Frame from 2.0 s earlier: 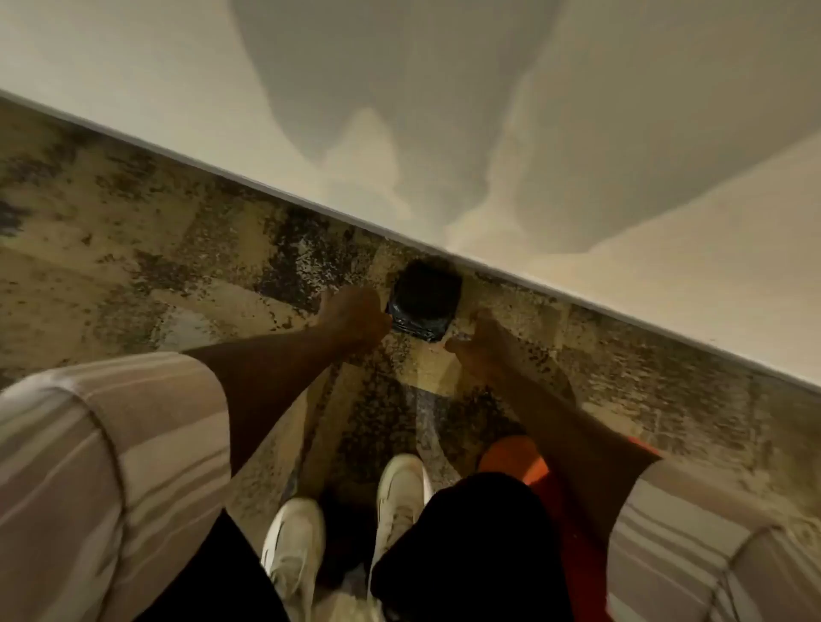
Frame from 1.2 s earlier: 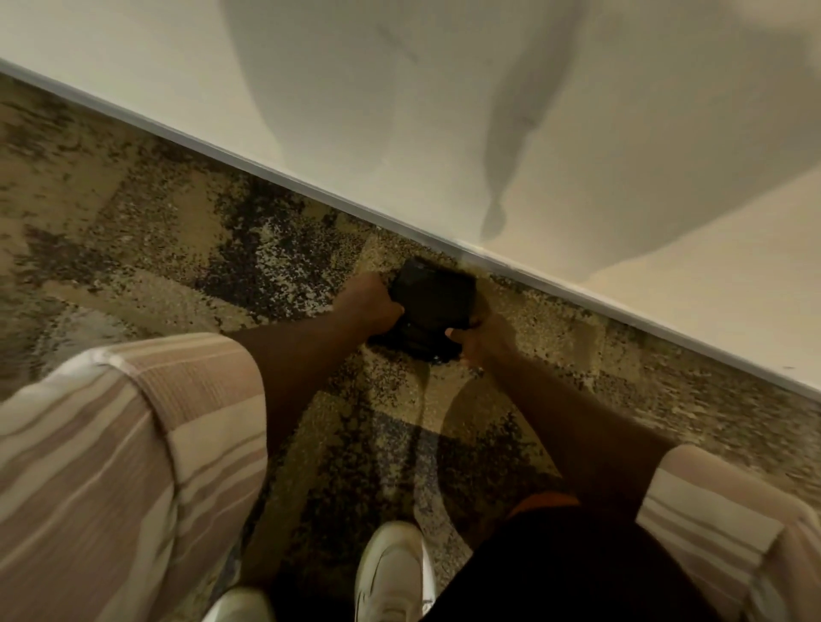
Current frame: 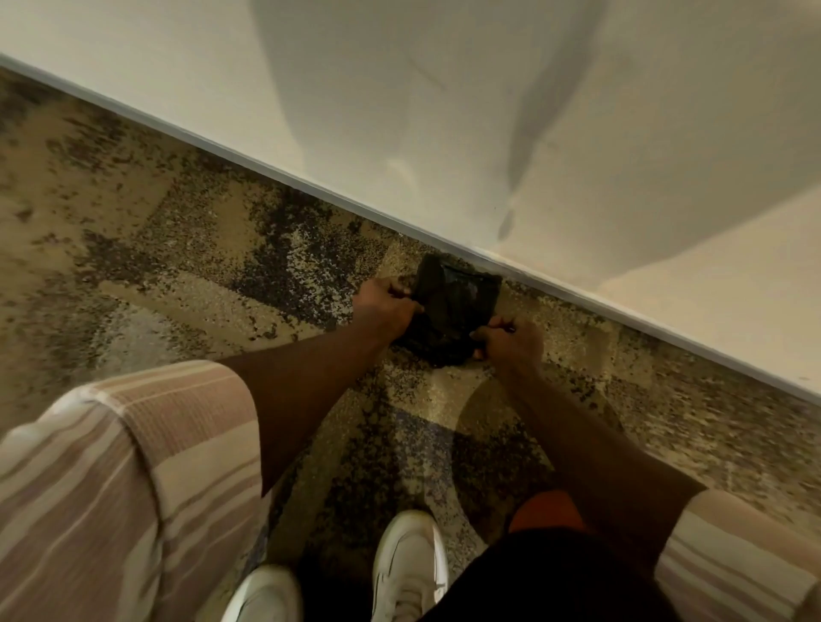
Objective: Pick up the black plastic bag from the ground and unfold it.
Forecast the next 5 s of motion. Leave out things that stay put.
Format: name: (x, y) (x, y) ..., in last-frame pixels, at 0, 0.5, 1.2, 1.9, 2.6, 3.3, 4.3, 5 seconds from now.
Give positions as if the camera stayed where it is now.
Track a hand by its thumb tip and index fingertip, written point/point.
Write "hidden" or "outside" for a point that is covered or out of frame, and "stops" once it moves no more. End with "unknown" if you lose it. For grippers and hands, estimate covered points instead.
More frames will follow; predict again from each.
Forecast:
black plastic bag: (449, 312) (475, 327) hidden hidden hidden hidden hidden hidden
left hand: (418, 308)/(409, 300) (413, 336)/(425, 315) unknown
right hand: (475, 337)/(486, 332) (522, 318)/(516, 324) unknown

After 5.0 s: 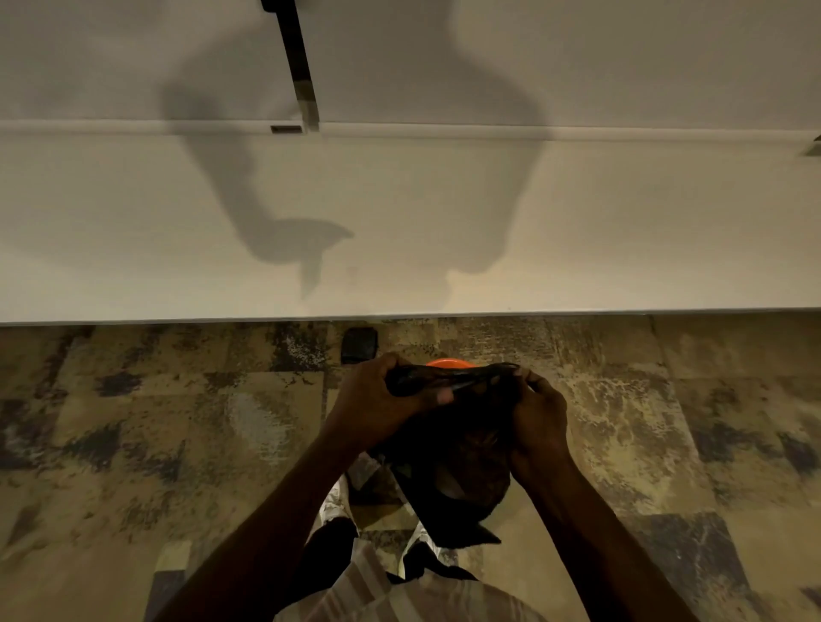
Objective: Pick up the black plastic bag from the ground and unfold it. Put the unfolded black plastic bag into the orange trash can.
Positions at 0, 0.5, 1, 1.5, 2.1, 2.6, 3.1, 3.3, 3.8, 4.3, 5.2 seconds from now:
black plastic bag: (449, 442) (445, 424) (445, 440) (440, 394) (442, 349) (433, 377) (437, 412) (440, 427) (431, 417) (434, 435) (456, 449)
left hand: (446, 393)/(422, 382) (340, 369)/(338, 382) (351, 383)/(361, 383) (326, 398)/(333, 402) (311, 323)/(332, 325) (342, 402)/(355, 396) (333, 372)/(346, 375) (353, 359)/(366, 368) (397, 348)/(390, 362) (346, 419)/(346, 408) (369, 418)/(365, 415)
right hand: (505, 374)/(499, 373) (497, 372)/(508, 363) (555, 395)/(548, 387) (565, 385)/(553, 380) (574, 357)/(560, 324) (538, 413)/(529, 405) (530, 413)/(531, 405) (521, 430)/(534, 407) (460, 402)/(461, 401) (506, 378)/(505, 368) (549, 418)/(553, 417)

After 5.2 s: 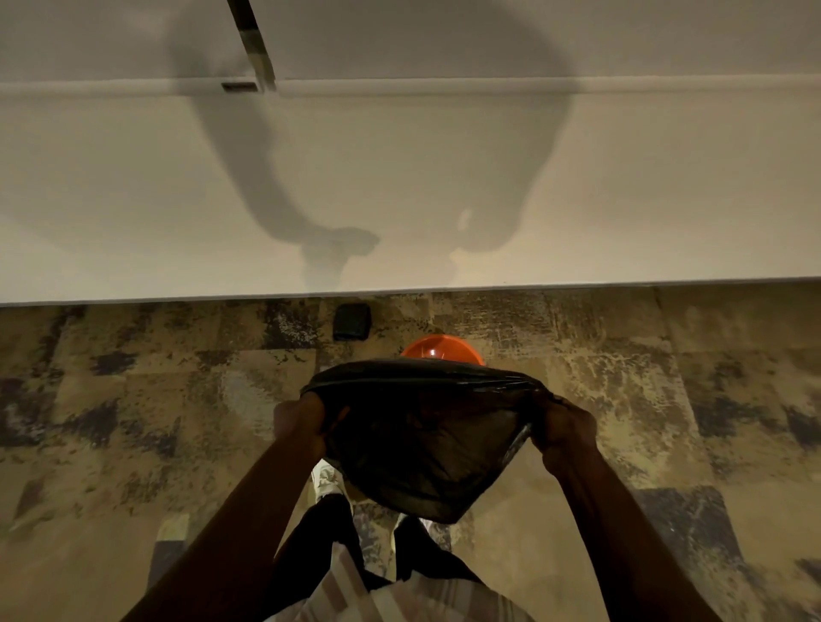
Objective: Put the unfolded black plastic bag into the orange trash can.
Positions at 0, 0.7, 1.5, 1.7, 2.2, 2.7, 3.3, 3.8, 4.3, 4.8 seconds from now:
black plastic bag: (426, 433) (438, 410) (447, 374) (444, 379) (439, 402) (436, 388) (434, 403) (439, 392) stops
left hand: (335, 401)/(329, 398) (358, 383)/(361, 380) (377, 349)/(390, 350) (383, 357)/(392, 359) (379, 381)/(385, 384) (381, 365)/(393, 364) (380, 395)/(382, 393) (384, 374)/(391, 374) (385, 385)/(388, 382) (380, 380)/(387, 378)
right hand: (527, 400)/(531, 399) (538, 417)/(536, 414) (528, 390)/(510, 402) (517, 393)/(507, 408) (509, 413)/(498, 430) (490, 397)/(487, 405) (482, 428)/(485, 423) (495, 400)/(486, 406) (497, 407)/(484, 407) (496, 414)/(483, 415)

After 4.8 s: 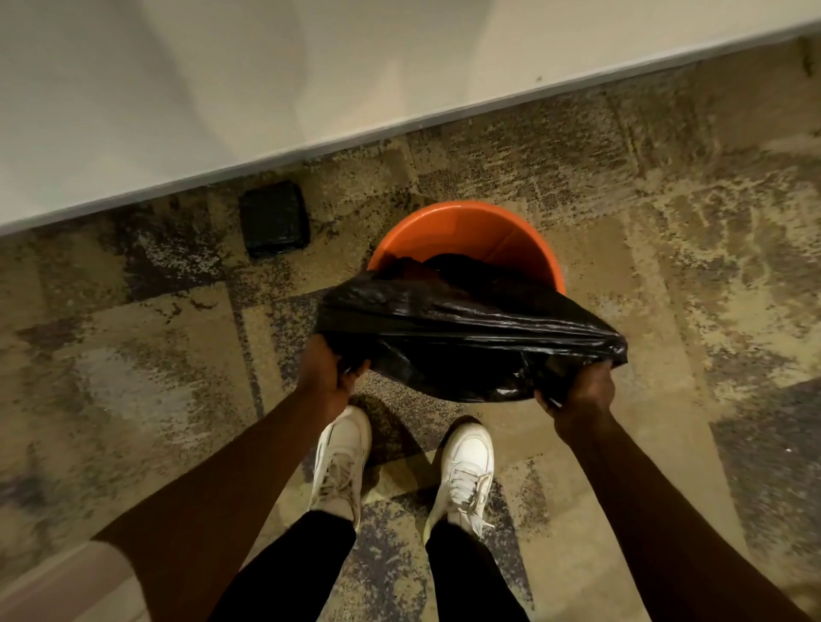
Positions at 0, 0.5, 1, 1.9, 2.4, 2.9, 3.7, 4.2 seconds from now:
black plastic bag: (467, 331) (458, 322) (462, 316) (463, 313) (472, 324) (466, 314) (464, 306) (466, 301)
left hand: (337, 330)/(352, 321) (325, 288)/(329, 287) (362, 261)/(360, 265) (358, 240)/(357, 241) (363, 272)/(358, 274) (357, 268)/(352, 270) (359, 260)/(360, 274) (354, 237)/(360, 243)
right hand: (597, 350)/(565, 353) (574, 307)/(579, 300) (560, 260)/(560, 252) (554, 255)/(548, 243) (576, 281)/(577, 282) (556, 252)/(543, 240) (535, 218)/(536, 214) (516, 215)/(513, 212)

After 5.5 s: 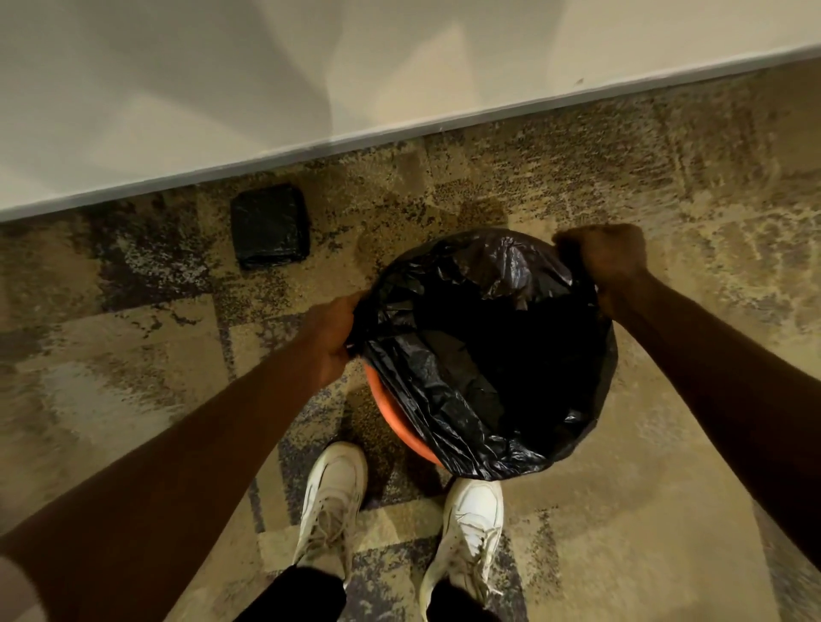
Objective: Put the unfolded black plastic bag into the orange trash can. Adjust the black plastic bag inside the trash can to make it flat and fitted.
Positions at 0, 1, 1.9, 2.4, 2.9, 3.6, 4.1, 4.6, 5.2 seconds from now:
left hand: (374, 299)/(380, 308) (360, 383)/(368, 377) (368, 417)/(372, 407) (397, 387)/(392, 404) (402, 414)/(401, 407) (449, 463)/(421, 417) (418, 482)/(413, 421) (437, 464)/(387, 411) (435, 419)/(423, 428)
right hand: (555, 236)/(557, 247) (538, 472)/(549, 471) (479, 483)/(488, 479) (531, 477)/(526, 459) (544, 432)/(533, 425) (492, 410)/(486, 374) (453, 404)/(461, 396) (508, 373)/(514, 322) (571, 429)/(547, 438)

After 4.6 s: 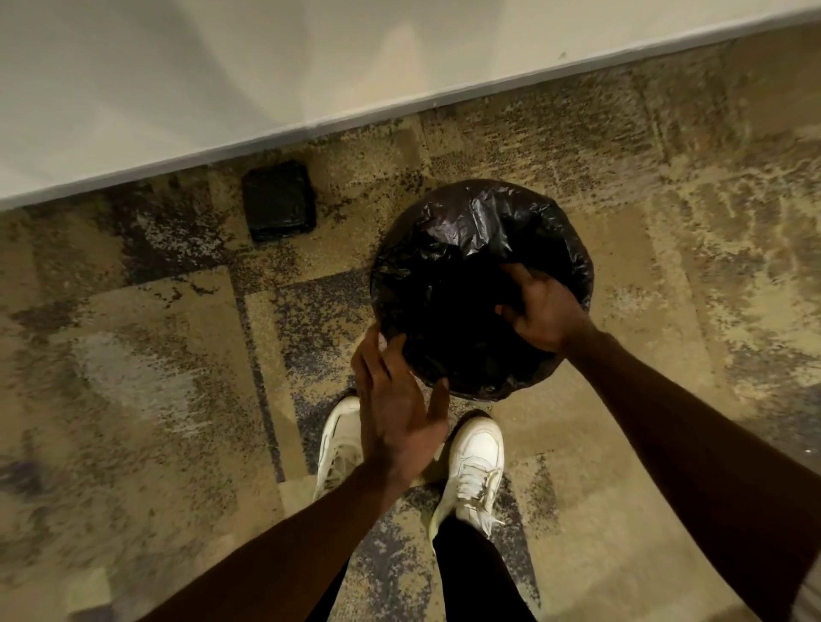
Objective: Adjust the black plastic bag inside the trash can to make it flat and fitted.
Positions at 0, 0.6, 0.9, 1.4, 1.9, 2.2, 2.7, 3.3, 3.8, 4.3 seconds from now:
left hand: (442, 382)/(396, 339) (439, 351)/(428, 360) (441, 359)/(438, 352) (419, 324)/(396, 342) (400, 317)/(397, 323) (404, 321)/(406, 318) (407, 320)/(402, 327) (402, 326)/(388, 321) (398, 324)/(385, 316) (401, 321)/(389, 309)
right hand: (502, 309)/(506, 266) (557, 350)/(538, 367) (511, 359)/(502, 354) (557, 353)/(541, 350) (526, 350)/(524, 375) (499, 368)/(500, 358) (548, 310)/(573, 297) (436, 260)/(454, 225) (436, 300)/(417, 279) (486, 297)/(503, 267)

